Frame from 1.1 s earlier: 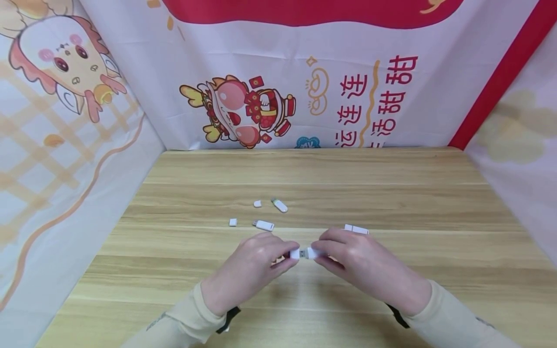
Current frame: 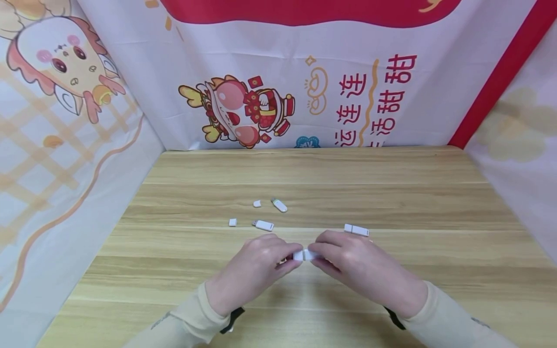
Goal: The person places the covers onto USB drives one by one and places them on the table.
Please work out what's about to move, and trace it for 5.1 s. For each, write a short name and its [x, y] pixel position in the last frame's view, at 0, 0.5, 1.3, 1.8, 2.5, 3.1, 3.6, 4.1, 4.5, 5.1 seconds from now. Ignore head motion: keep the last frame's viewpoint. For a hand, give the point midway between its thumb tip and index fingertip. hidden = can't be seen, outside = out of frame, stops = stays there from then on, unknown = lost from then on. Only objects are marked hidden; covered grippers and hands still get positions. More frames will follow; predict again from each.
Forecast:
white USB cap: [298, 255] [300, 255] [305, 251] [310, 237] [333, 209] [347, 204] [348, 209] [348, 213] stops
white USB drive with dark band: [312, 254] [312, 254] [315, 250] [322, 237] [344, 210] [355, 204] [355, 209] [354, 213] stops
left hand: [298, 257] [301, 257] [305, 251] [311, 240] [333, 212] [344, 207] [344, 213] stops
right hand: [308, 259] [309, 257] [312, 251] [317, 241] [337, 215] [350, 207] [350, 211] stops

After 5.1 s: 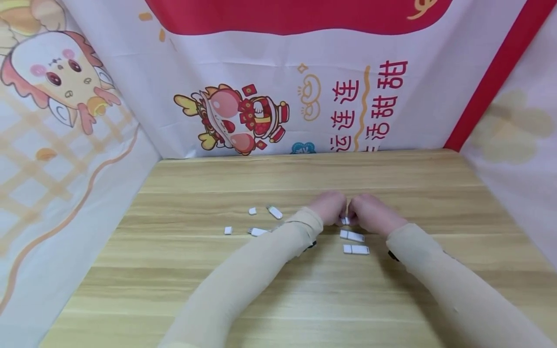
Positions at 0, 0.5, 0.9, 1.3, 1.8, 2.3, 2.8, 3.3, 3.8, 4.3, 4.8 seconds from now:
rounded white USB cap: [252, 211] [252, 211] [252, 211] [252, 211] [252, 211] [252, 211] [253, 210] [255, 212] [258, 211] [264, 215] [277, 234]
rounded white USB drive with green band: [275, 212] [275, 212] [275, 212] [275, 212] [275, 212] [275, 212] [272, 211] [271, 211] [279, 215] [295, 219] [324, 238]
left hand: [336, 220] [335, 220] [336, 222] [332, 221] [298, 200] [254, 205] [251, 212] [253, 214] [256, 213] [264, 218] [277, 236]
right hand: [346, 221] [346, 221] [343, 223] [345, 220] [328, 204] [294, 205] [271, 213] [271, 214] [280, 219] [294, 223] [321, 240]

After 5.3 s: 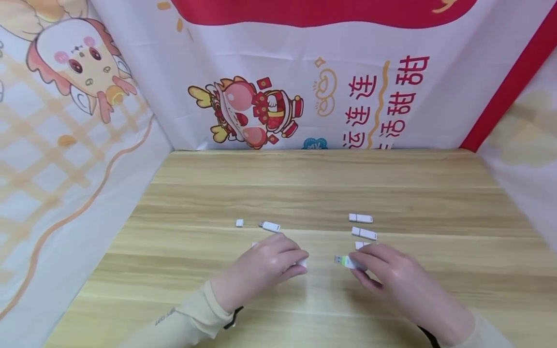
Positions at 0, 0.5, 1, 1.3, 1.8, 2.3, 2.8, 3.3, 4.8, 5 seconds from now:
rounded white USB cap: [304, 262] [313, 272] [316, 276] [316, 276] [319, 275] [320, 274] [317, 270] [320, 272] [328, 201] [332, 199]
rounded white USB drive with green band: [349, 262] [347, 274] [339, 277] [335, 276] [332, 275] [331, 273] [330, 270] [331, 272] [333, 202] [337, 199]
left hand: [302, 265] [313, 274] [315, 276] [316, 276] [318, 276] [320, 275] [316, 272] [319, 272] [324, 204] [329, 202]
right hand: [345, 263] [344, 277] [337, 279] [332, 280] [328, 279] [326, 275] [326, 272] [326, 274] [329, 204] [332, 201]

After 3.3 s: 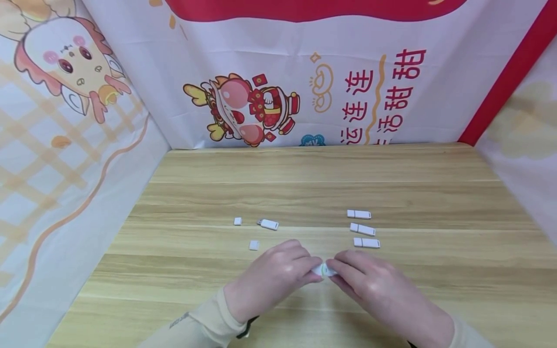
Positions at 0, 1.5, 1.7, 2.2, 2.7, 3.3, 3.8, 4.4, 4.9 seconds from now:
rounded white USB cap: [319, 270] [326, 199] [330, 196] [347, 197] [353, 200] stops
rounded white USB drive with green band: [329, 270] [331, 199] [335, 196] [353, 198] [358, 201] [358, 202] stops
left hand: [318, 270] [322, 201] [327, 199] [342, 199] [348, 201] [342, 198] [309, 187] [257, 224] [254, 242]
right hand: [324, 272] [327, 201] [330, 198] [349, 198] [355, 201] [355, 200] [341, 195] [315, 221] [298, 246]

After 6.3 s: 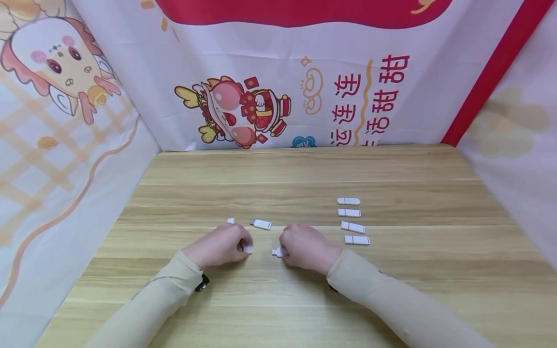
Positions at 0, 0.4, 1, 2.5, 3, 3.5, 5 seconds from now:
pale gray USB cap: [248, 249] [250, 251] [259, 254] [288, 257] [295, 262] [306, 264] [351, 259]
plain pale gray USB drive: [281, 252] [284, 251] [288, 250] [300, 256] [304, 263] [314, 265] [359, 259]
left hand: [247, 251] [248, 252] [256, 257] [286, 259] [292, 263] [304, 267] [343, 263]
right hand: [284, 254] [286, 255] [288, 256] [298, 258] [303, 265] [315, 267] [354, 261]

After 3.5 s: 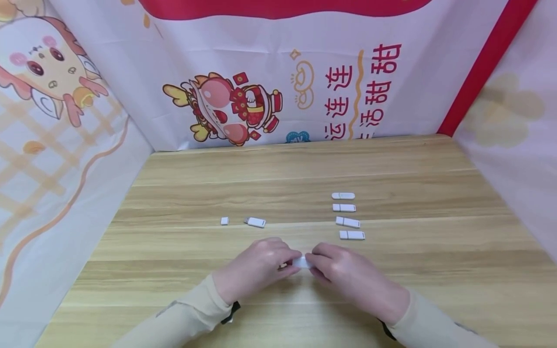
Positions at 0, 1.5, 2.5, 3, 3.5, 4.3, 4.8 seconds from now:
pale gray USB cap: [297, 262] [344, 254] [350, 250] [350, 250] [345, 251] [345, 251] hidden
plain pale gray USB drive: [305, 262] [352, 254] [357, 250] stops
left hand: [296, 264] [337, 258] [340, 253] [338, 252] [304, 222] [222, 211] [218, 218]
right hand: [307, 264] [347, 256] [351, 252] [351, 252] [348, 236] [307, 222] [273, 224]

